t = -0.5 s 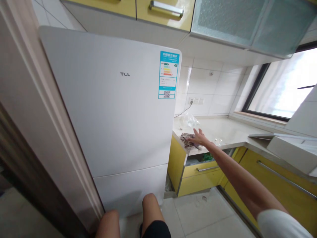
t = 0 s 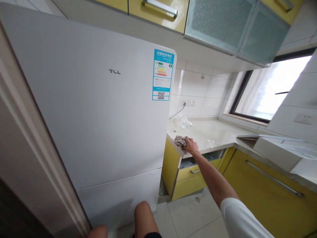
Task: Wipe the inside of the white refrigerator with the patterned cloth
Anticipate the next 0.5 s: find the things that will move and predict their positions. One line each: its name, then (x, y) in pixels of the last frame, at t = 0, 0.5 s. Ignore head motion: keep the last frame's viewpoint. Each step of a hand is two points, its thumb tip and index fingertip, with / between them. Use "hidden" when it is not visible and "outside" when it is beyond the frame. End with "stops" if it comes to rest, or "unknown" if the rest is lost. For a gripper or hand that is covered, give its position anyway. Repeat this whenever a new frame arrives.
patterned cloth: (181, 143) (171, 155)
right hand: (183, 147)/(184, 140) (175, 159)/(174, 149)

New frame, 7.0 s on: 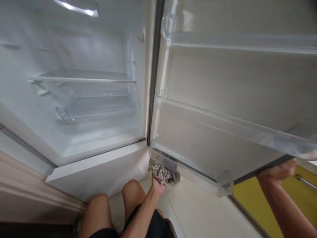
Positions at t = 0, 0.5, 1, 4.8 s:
patterned cloth: hidden (218, 206) (250, 210) hidden

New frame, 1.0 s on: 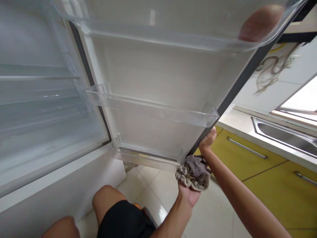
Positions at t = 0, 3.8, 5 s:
patterned cloth: (194, 173) hidden (165, 149)

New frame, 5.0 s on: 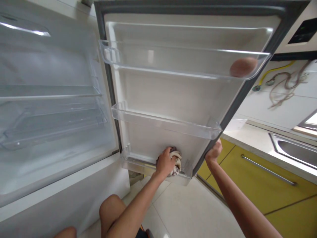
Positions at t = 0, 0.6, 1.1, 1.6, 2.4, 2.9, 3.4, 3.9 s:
patterned cloth: (172, 162) (174, 164) (128, 138) (181, 148) (137, 159) (130, 172) (123, 188) (112, 197)
white upper refrigerator door: (176, 93) (181, 96) (185, 101) (186, 99) (182, 102) (178, 105) stops
left hand: (173, 155)/(173, 148) (174, 159)/(178, 160) (121, 138)/(113, 130) (196, 152)/(197, 141) (128, 158)/(125, 147) unknown

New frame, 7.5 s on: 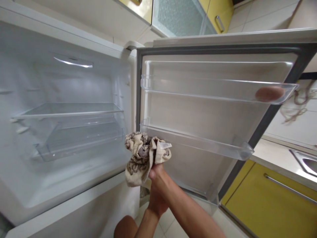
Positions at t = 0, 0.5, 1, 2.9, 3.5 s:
patterned cloth: hidden hidden (274, 154) (236, 143) (217, 137)
white upper refrigerator door: hidden (197, 119) (190, 123) (195, 124) (190, 123)

